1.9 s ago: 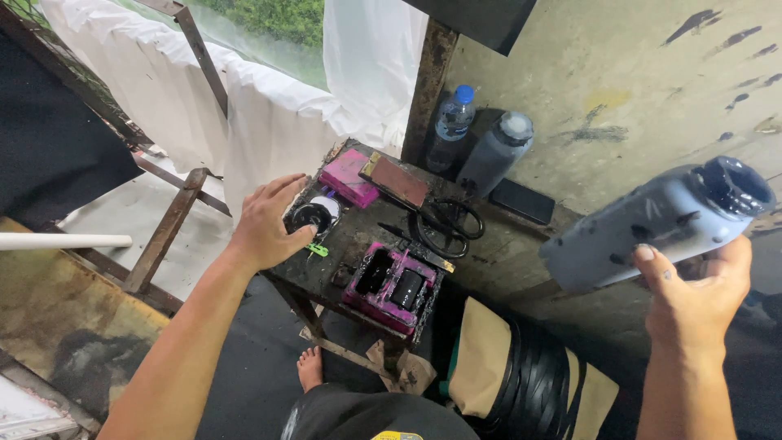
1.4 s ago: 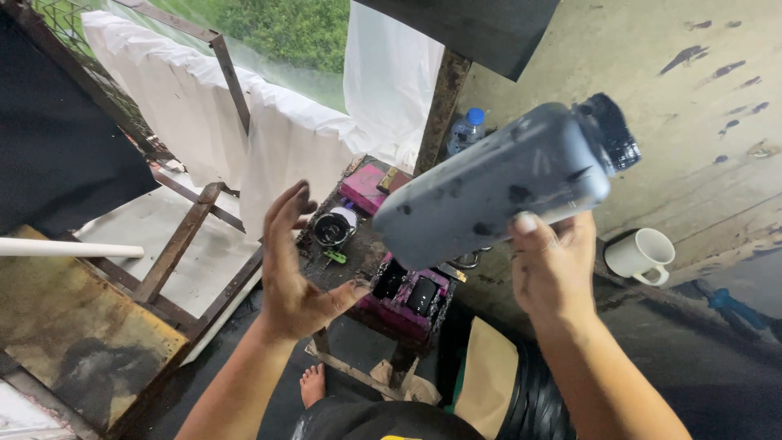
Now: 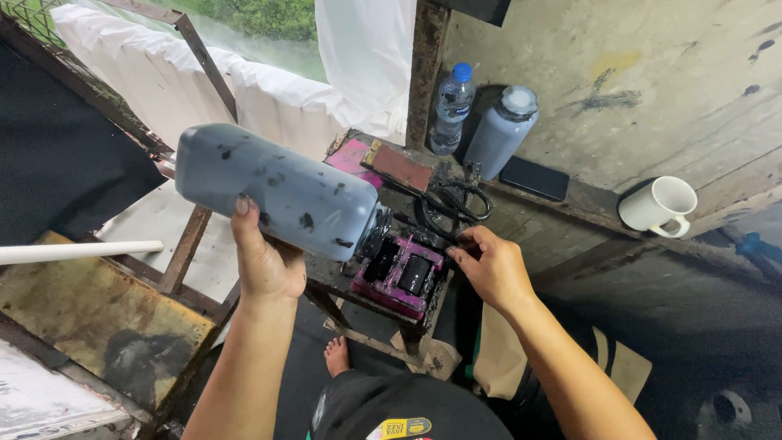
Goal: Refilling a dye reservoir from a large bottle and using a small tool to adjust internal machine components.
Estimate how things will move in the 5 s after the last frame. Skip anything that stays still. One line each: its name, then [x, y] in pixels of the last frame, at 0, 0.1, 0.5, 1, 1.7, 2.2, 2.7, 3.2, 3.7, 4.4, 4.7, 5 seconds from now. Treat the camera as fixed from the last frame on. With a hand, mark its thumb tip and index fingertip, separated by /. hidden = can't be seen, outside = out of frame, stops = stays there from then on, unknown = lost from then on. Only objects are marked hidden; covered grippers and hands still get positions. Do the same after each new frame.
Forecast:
large stained blue-gray dye bottle: [281, 192] [283, 191] [303, 191] [309, 196] [300, 183] [277, 185] [292, 201] [291, 207] [295, 207] [302, 199] [307, 200] [307, 195]
small blackened blade tool: [437, 243] [440, 245] [439, 245] [421, 245] [405, 257] [409, 255] [410, 247] [406, 250] [410, 255] [418, 264] [412, 254] [409, 256]
left hand: [235, 192]/[261, 170] [236, 192]/[263, 170] [265, 182]/[290, 172] [274, 194]/[291, 167] [268, 199]/[285, 169] [251, 205]/[269, 176] [267, 222]/[276, 192] [258, 227]/[279, 189] [266, 225]/[288, 188] [268, 195]/[296, 172] [277, 196]/[303, 177] [276, 195]/[302, 173]
right hand: [455, 249]/[462, 238] [456, 253]/[457, 239] [461, 268]/[453, 264] [433, 251]/[428, 246] [415, 260]/[410, 254] [424, 263]/[421, 249] [420, 256]/[421, 250] [411, 244]/[412, 250] [419, 248]/[417, 255] [428, 278]/[427, 277] [424, 274]/[419, 275] [419, 268]/[415, 264]

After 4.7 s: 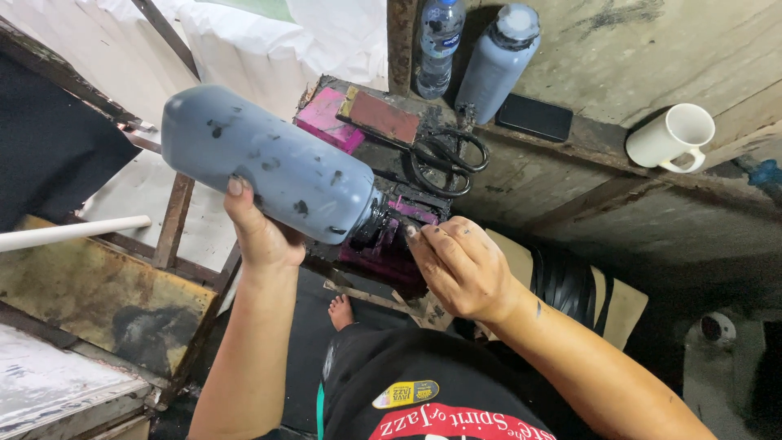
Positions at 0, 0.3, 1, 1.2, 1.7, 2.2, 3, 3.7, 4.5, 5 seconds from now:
large stained blue-gray dye bottle: [271, 167] [272, 162] [259, 161] [258, 159] [262, 163] [268, 162] [271, 160] [270, 158] [251, 152] [244, 148]
small blackened blade tool: [402, 220] [399, 222] [384, 247] [383, 252] [383, 262] [390, 246] [405, 235] [393, 222] [379, 224] [376, 234]
left hand: [231, 168]/[264, 139] [230, 166]/[263, 134] [212, 172]/[255, 134] [210, 174]/[252, 130] [214, 172]/[252, 131] [225, 172]/[257, 130] [231, 165]/[263, 133] [233, 161]/[263, 139] [215, 162]/[251, 142] [219, 161]/[236, 138]
right hand: [416, 244]/[411, 245] [410, 236]/[406, 232] [403, 253]/[399, 257] [401, 258]/[398, 260] [399, 270]/[394, 270] [412, 255]/[399, 258] [433, 240]/[414, 235] [408, 225]/[403, 223] [390, 225]/[387, 226] [389, 242]/[386, 243]

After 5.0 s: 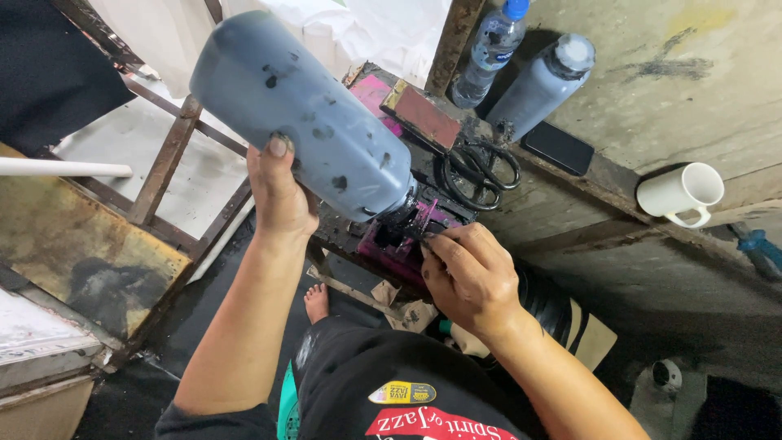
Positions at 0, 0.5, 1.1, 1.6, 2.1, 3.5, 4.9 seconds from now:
large stained blue-gray dye bottle: [304, 120] [294, 143] [317, 156] [317, 157] [306, 149] [301, 144] [256, 155]
small blackened blade tool: [418, 233] [440, 224] [447, 240] [443, 233] [451, 220] [446, 214] [397, 231]
left hand: [281, 127]/[294, 107] [271, 157]/[280, 111] [299, 170]/[286, 128] [306, 167]/[282, 136] [281, 151]/[287, 121] [264, 145]/[291, 114] [215, 164]/[239, 127]
right hand: [430, 244]/[427, 244] [437, 226]/[445, 217] [435, 235]/[438, 229] [445, 235]/[449, 234] [449, 218]/[458, 213] [445, 218]/[447, 209] [406, 244]/[405, 234]

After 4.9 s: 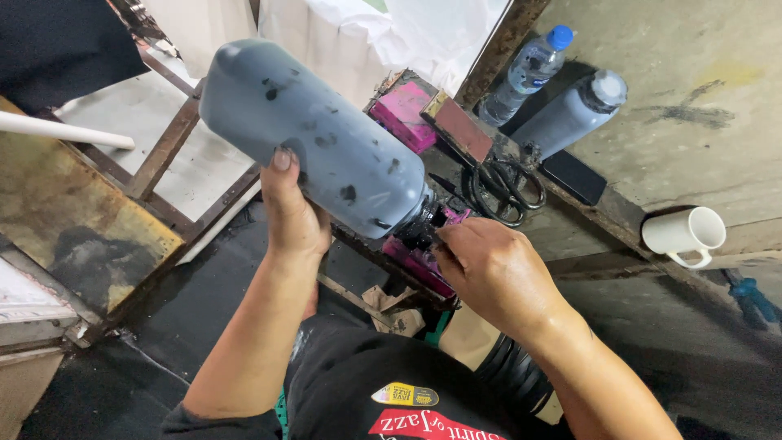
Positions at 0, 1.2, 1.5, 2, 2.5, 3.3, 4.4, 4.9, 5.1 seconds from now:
large stained blue-gray dye bottle: [318, 141] [325, 141] [313, 147] [307, 148] [250, 149] [207, 168] [411, 144] [538, 153] [584, 159]
dye-stained bottle cap: hidden hidden hidden [363, 153] [363, 153] [360, 153] [531, 225] [607, 254] [633, 263]
small blackened blade tool: [433, 233] [486, 222] [556, 228] [488, 222] [471, 208] hidden hidden hidden hidden
left hand: [283, 143]/[302, 111] [279, 127]/[307, 100] [268, 138]/[294, 110] [261, 135]/[280, 99] [198, 153]/[219, 116] [147, 176]/[179, 144] [378, 145]/[375, 98] [557, 167]/[501, 98] [618, 184]/[560, 107]
right hand: [441, 247]/[440, 237] [518, 228]/[518, 222] [572, 237]/[581, 230] [500, 238]/[507, 229] [480, 195]/[489, 165] [377, 176]/[364, 134] [503, 255]/[549, 203] [571, 274]/[620, 240] [593, 278]/[651, 251]

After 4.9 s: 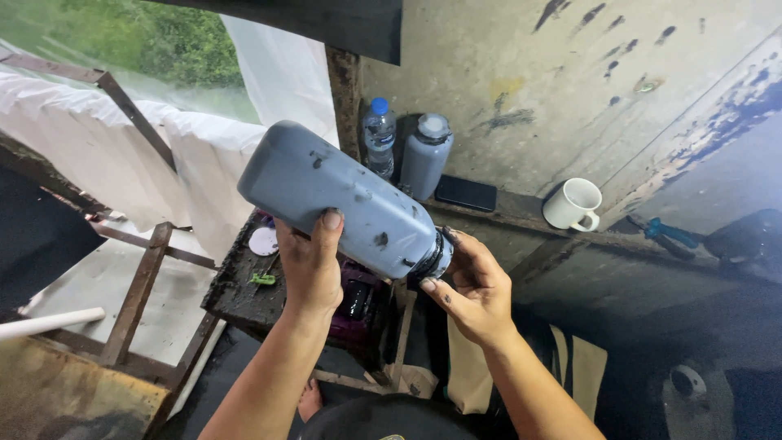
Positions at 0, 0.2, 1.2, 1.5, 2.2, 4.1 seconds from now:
large stained blue-gray dye bottle: [342, 202] [382, 193] [470, 223] [489, 246] [581, 312] outside
dye-stained bottle cap: [440, 254] [467, 253] [515, 301] [530, 324] hidden hidden
left hand: [342, 209]/[297, 175] [389, 204]/[337, 166] [479, 253]/[443, 194] [486, 291]/[451, 222] [570, 337]/[549, 284] unknown
right hand: [428, 281]/[450, 239] [451, 276]/[480, 237] [523, 308]/[502, 271] [545, 325]/[515, 284] [597, 395]/[571, 350] outside

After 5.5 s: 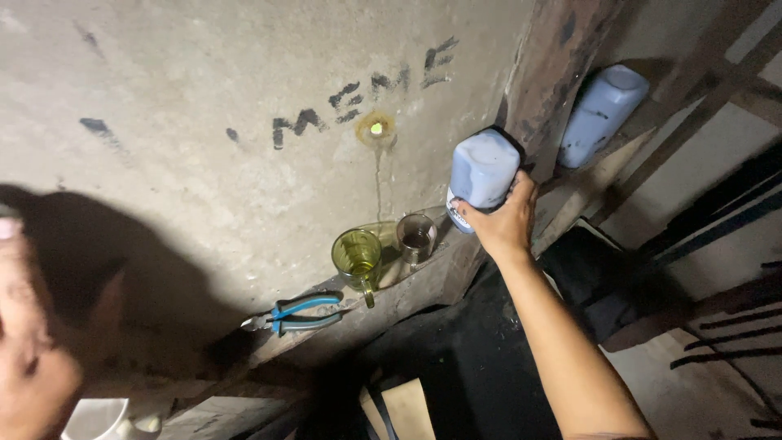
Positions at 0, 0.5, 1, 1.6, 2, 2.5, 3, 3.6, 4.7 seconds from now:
blue-gray dye bottle with white label: [480, 180] [544, 233] outside hidden hidden hidden hidden hidden hidden
left hand: [81, 304]/[50, 248] [139, 293]/[34, 237] outside unknown
right hand: [459, 206]/[516, 174] [535, 245]/[576, 221] outside unknown

